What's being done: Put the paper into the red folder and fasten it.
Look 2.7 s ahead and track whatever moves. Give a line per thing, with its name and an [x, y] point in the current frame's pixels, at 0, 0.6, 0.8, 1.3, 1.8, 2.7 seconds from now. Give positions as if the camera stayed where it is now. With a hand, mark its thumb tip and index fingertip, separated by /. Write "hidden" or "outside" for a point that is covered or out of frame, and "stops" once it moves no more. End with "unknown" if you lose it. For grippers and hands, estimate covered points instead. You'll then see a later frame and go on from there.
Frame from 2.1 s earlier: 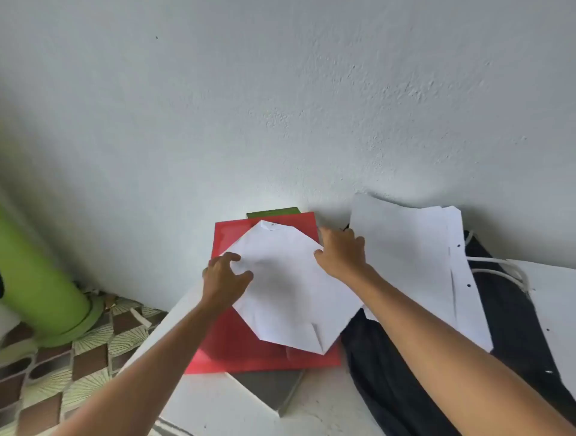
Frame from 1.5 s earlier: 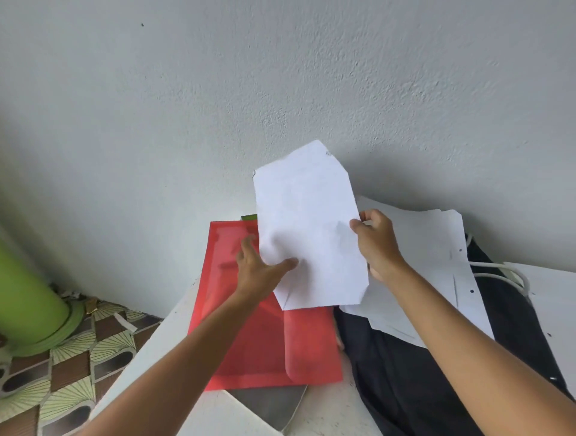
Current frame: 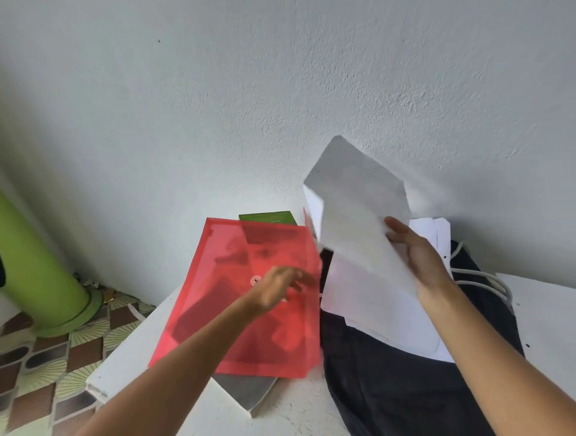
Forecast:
red plastic folder: [248, 295] [231, 304] [231, 302] [262, 288] [341, 270] [361, 270]
white paper with folded corners: [358, 207] [288, 252] [300, 238] [330, 199] [442, 261] [510, 309]
left hand: [300, 273]/[316, 282] [307, 309]/[301, 300] [282, 295]/[285, 293] [268, 260]/[271, 255] [342, 272]/[352, 247] [394, 329]/[374, 253]
right hand: [385, 236]/[383, 219] [321, 259]/[319, 240] [332, 253]/[332, 233] [368, 214]/[369, 193] [499, 261]/[474, 242] [531, 247]/[503, 241]

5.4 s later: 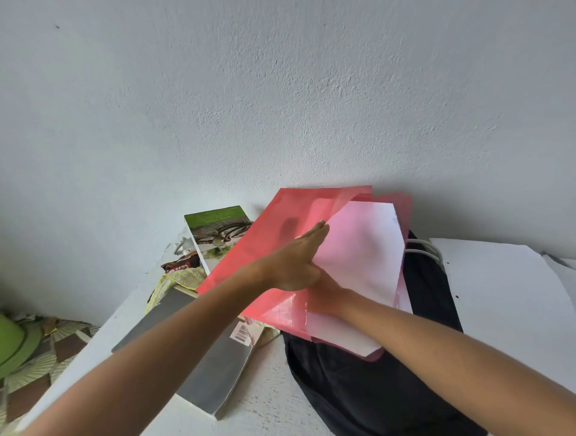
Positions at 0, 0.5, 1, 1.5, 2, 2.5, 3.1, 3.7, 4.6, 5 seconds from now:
red plastic folder: [279, 247] [310, 262] [297, 254] [296, 245] [285, 255] [289, 248] [294, 252] [292, 256] [286, 255] [287, 256]
white paper with folded corners: hidden [337, 262] [329, 231] [311, 237] [315, 235] [319, 233] hidden hidden hidden hidden
white paper sheet: [379, 311] [379, 311] [379, 311] [379, 311] [355, 261] [378, 258] [428, 207] [465, 264] [429, 246] [420, 253]
left hand: [309, 267]/[323, 223] [323, 286]/[340, 234] [306, 260]/[309, 212] [288, 251]/[294, 214] [299, 237]/[292, 208] [361, 260]/[311, 216] [369, 285]/[330, 239] [369, 299]/[333, 239] [367, 300]/[331, 234] [371, 304]/[332, 236]

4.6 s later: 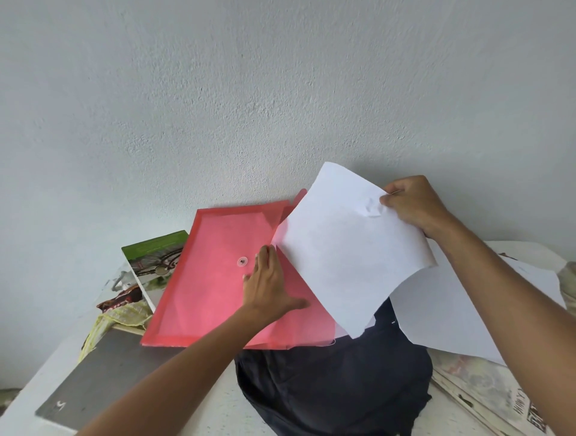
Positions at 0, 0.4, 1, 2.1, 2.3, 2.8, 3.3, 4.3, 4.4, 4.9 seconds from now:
red plastic folder: [229, 274] [230, 276] [230, 274] [232, 273] [236, 273] [252, 273] [246, 268] [220, 276] [221, 280] [231, 281]
white paper sheet: [351, 247] [345, 255] [321, 249] [306, 278] [303, 282] [293, 272] [283, 248] [253, 249] [258, 247] hidden
white hole-punched paper sheet: [348, 315] [348, 315] [348, 315] [348, 315] [348, 315] [348, 315] [348, 315] [348, 315] [313, 281] [333, 159]
left hand: [311, 306]/[273, 248] [314, 310]/[274, 249] [276, 289]/[271, 241] [273, 298]/[274, 246] [279, 296]/[277, 243] [285, 290]/[276, 238] [276, 285]/[268, 232] [277, 265]/[246, 241] [281, 258]/[250, 239] [311, 282]/[268, 255]
right hand: [383, 200]/[379, 203] [373, 207]/[368, 210] [367, 215]/[362, 220] [320, 272]/[337, 271] [313, 266]/[318, 259] [294, 257]/[292, 260] [295, 250]/[289, 258] [340, 243]/[343, 247] [330, 272]/[339, 269] [378, 176]/[379, 183]

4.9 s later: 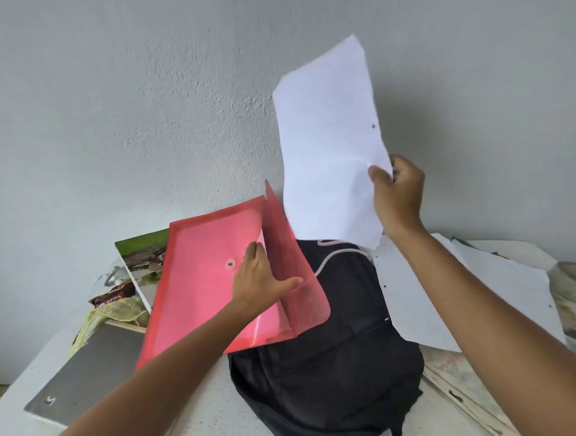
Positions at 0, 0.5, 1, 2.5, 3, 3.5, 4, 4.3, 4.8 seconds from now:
red plastic folder: [225, 277] [213, 281] [218, 281] [213, 276] [236, 273] [233, 272] [229, 275] [230, 270] [270, 259]
white hole-punched paper sheet: [328, 153] [326, 249] [345, 246] [287, 264] [275, 258] [255, 249] [245, 249] [241, 225] hidden
left hand: [305, 278]/[263, 251] [299, 289]/[270, 253] [298, 302]/[253, 245] [255, 288]/[254, 245] [271, 285]/[270, 237] [262, 281]/[262, 233] [262, 279]/[256, 234] [275, 276]/[266, 232] [322, 271]/[321, 235]
right hand: [374, 173]/[375, 180] [365, 225]/[360, 224] [376, 217]/[368, 215] [313, 248]/[315, 248] [279, 262]/[276, 267] [278, 260]/[279, 268] [276, 256]/[273, 268] [276, 244]/[267, 248] [408, 236]/[399, 230]

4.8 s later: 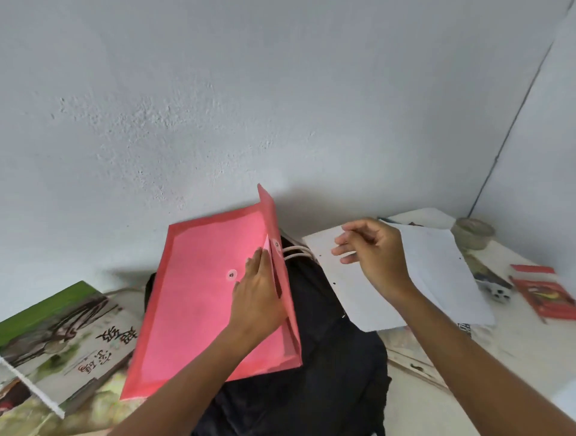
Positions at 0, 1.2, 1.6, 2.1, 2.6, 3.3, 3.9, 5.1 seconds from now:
red plastic folder: [216, 292] [259, 300] [261, 295] [267, 285] [270, 285] [266, 286] [265, 288] [268, 283]
white hole-punched paper sheet: [369, 283] [417, 174] [377, 244] [400, 224] [396, 214] [362, 238] [376, 251] [346, 243]
left hand: [276, 290]/[266, 250] [319, 272]/[296, 260] [335, 274]/[289, 244] [339, 291]/[287, 241] [341, 291]/[288, 241] [316, 298]/[292, 244] [308, 289]/[293, 245] [303, 286]/[286, 239]
right hand: [351, 234]/[343, 230] [407, 140]/[412, 122] [374, 220]/[361, 209] [396, 200]/[384, 199] [390, 195]/[377, 189] [361, 202]/[347, 197] [346, 228]/[361, 225] [345, 237]/[336, 229]

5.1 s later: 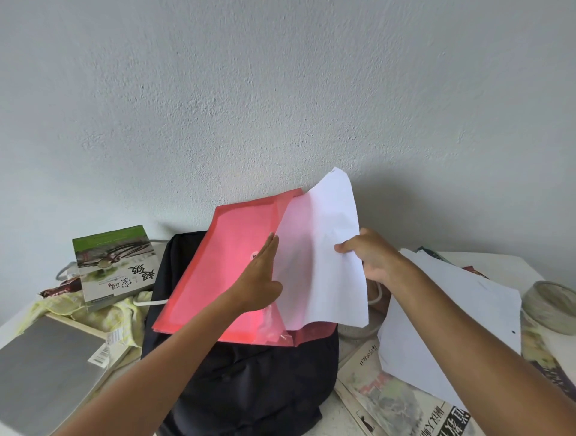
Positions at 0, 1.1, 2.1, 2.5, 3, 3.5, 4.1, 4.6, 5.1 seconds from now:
red plastic folder: [239, 270] [238, 269] [251, 271] [257, 268] [263, 268] [307, 268] [310, 271] [309, 270] [297, 276]
white hole-punched paper sheet: [320, 256] [306, 267] [301, 250] [298, 245] hidden hidden hidden hidden hidden
white paper sheet: [455, 319] [455, 319] [455, 319] [455, 319] [455, 319] [458, 331] [467, 333] [571, 257] [462, 310]
left hand: [271, 285]/[273, 236] [271, 284]/[278, 237] [279, 283]/[282, 236] [289, 278]/[290, 235] [324, 280]/[305, 235] [377, 299]/[359, 250] [376, 309]/[361, 254] [366, 300]/[358, 253] [368, 310]/[363, 269]
right hand: [334, 251]/[334, 241] [318, 252]/[313, 255] [312, 257]/[310, 261] [299, 266]/[303, 270] [352, 230]/[344, 229] [483, 331]/[513, 333] [471, 340]/[508, 342] [513, 247]/[526, 240] [462, 288]/[456, 274]

